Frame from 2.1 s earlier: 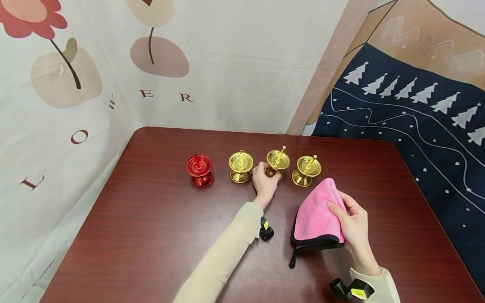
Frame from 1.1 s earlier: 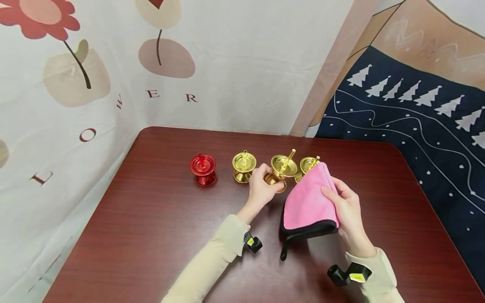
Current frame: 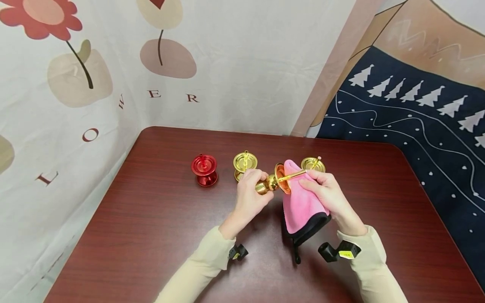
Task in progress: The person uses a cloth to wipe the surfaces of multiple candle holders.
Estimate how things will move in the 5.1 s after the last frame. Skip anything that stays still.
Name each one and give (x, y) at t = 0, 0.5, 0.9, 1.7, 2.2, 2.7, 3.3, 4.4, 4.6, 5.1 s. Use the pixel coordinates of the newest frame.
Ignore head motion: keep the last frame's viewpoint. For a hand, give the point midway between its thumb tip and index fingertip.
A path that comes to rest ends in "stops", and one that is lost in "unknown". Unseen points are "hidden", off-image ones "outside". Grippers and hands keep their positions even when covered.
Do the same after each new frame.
pink cloth with black trim: (304, 205) (309, 202) (296, 200) (305, 181) (291, 198) (297, 202) (295, 204) (294, 207) (301, 202) (305, 195)
gold candle holder with spike: (276, 181) (274, 180) (271, 174) (274, 176) (274, 176) (271, 174) (270, 172) (270, 174) (270, 177) (279, 192)
left hand: (262, 187) (259, 186) (258, 184) (260, 184) (260, 184) (256, 181) (256, 178) (256, 180) (257, 184) (265, 200)
right hand: (293, 179) (303, 173) (294, 180) (319, 161) (293, 175) (300, 178) (293, 182) (289, 186) (301, 178) (288, 171)

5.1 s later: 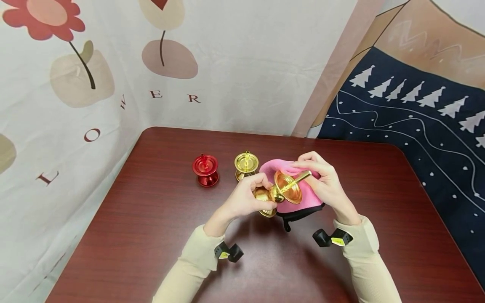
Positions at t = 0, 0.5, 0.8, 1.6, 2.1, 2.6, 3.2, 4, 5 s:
pink cloth with black trim: (306, 195) (302, 193) (302, 199) (282, 202) (288, 200) (295, 196) (296, 194) (297, 193) (283, 200)
gold candle holder with spike: (280, 192) (275, 184) (271, 179) (271, 169) (281, 169) (286, 169) (289, 163) (292, 161) (283, 156)
left hand: (266, 200) (263, 193) (261, 187) (262, 179) (269, 185) (273, 185) (273, 177) (270, 174) (263, 170)
right hand: (290, 171) (293, 173) (298, 179) (285, 176) (289, 172) (294, 170) (297, 164) (298, 163) (286, 176)

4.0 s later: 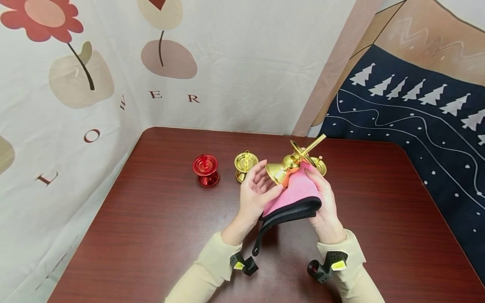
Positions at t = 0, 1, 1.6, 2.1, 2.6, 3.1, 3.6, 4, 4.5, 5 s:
pink cloth with black trim: (296, 193) (283, 200) (285, 198) (283, 192) (281, 202) (283, 199) (283, 204) (286, 196) stops
gold candle holder with spike: (291, 161) (282, 156) (274, 155) (280, 155) (275, 156) (281, 163) (275, 155) (272, 157) (287, 150) (273, 155)
left hand: (270, 174) (263, 170) (254, 169) (258, 171) (253, 169) (258, 173) (255, 169) (256, 173) (260, 178) (255, 171)
right hand: (297, 163) (286, 175) (287, 176) (275, 180) (281, 173) (282, 169) (278, 176) (284, 170) (275, 166) (277, 173)

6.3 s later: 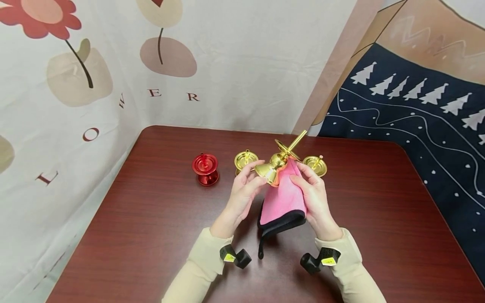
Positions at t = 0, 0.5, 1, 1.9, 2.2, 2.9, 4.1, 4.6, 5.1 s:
pink cloth with black trim: (283, 198) (283, 198) (284, 202) (286, 205) (287, 208) (292, 216) (310, 217) stops
gold candle holder with spike: (279, 160) (279, 162) (276, 165) (273, 173) (275, 174) (270, 160) (285, 158) (285, 159) (284, 163)
left hand: (259, 171) (262, 171) (260, 177) (263, 183) (264, 183) (264, 166) (278, 162) (278, 165) (276, 167)
right hand: (285, 169) (286, 169) (282, 171) (278, 176) (279, 175) (289, 188) (309, 191) (312, 191) (313, 192)

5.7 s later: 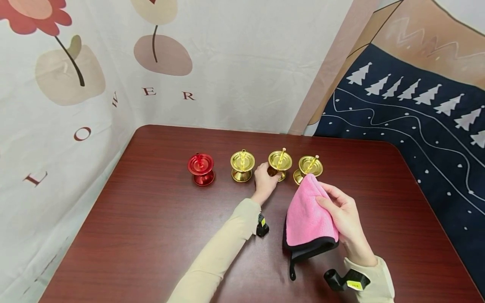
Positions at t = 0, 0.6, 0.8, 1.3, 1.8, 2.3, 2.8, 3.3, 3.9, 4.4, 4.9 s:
pink cloth with black trim: (310, 216) (310, 216) (310, 215) (309, 215) (308, 215) (308, 215) (307, 215) (306, 216) (306, 213) (299, 205) (285, 194)
gold candle holder with spike: (242, 166) (242, 166) (242, 166) (242, 166) (242, 166) (243, 165) (243, 165) (243, 165) (245, 169) (249, 172) (259, 175)
left hand: (271, 169) (269, 172) (263, 176) (247, 180) (232, 172) (234, 169) (235, 172) (236, 172) (238, 176) (240, 179) (248, 182)
right hand: (310, 192) (309, 191) (309, 190) (309, 189) (307, 190) (307, 190) (305, 191) (305, 190) (305, 188) (302, 180) (291, 170)

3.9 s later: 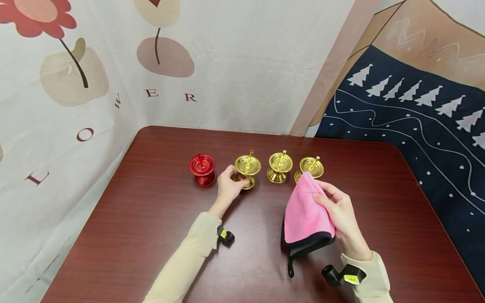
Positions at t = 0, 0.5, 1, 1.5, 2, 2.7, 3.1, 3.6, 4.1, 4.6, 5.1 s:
pink cloth with black trim: (307, 214) (300, 205) (286, 194) (287, 186) (276, 187) (273, 187) (275, 187) stops
gold candle holder with spike: (246, 169) (250, 172) (260, 175) (262, 175) (264, 171) (263, 173) (265, 173) stops
left hand: (239, 177) (241, 179) (249, 183) (253, 180) (255, 176) (248, 178) stops
right hand: (306, 188) (303, 180) (291, 170) (290, 166) (279, 174) (278, 173) (280, 172) (283, 174) stops

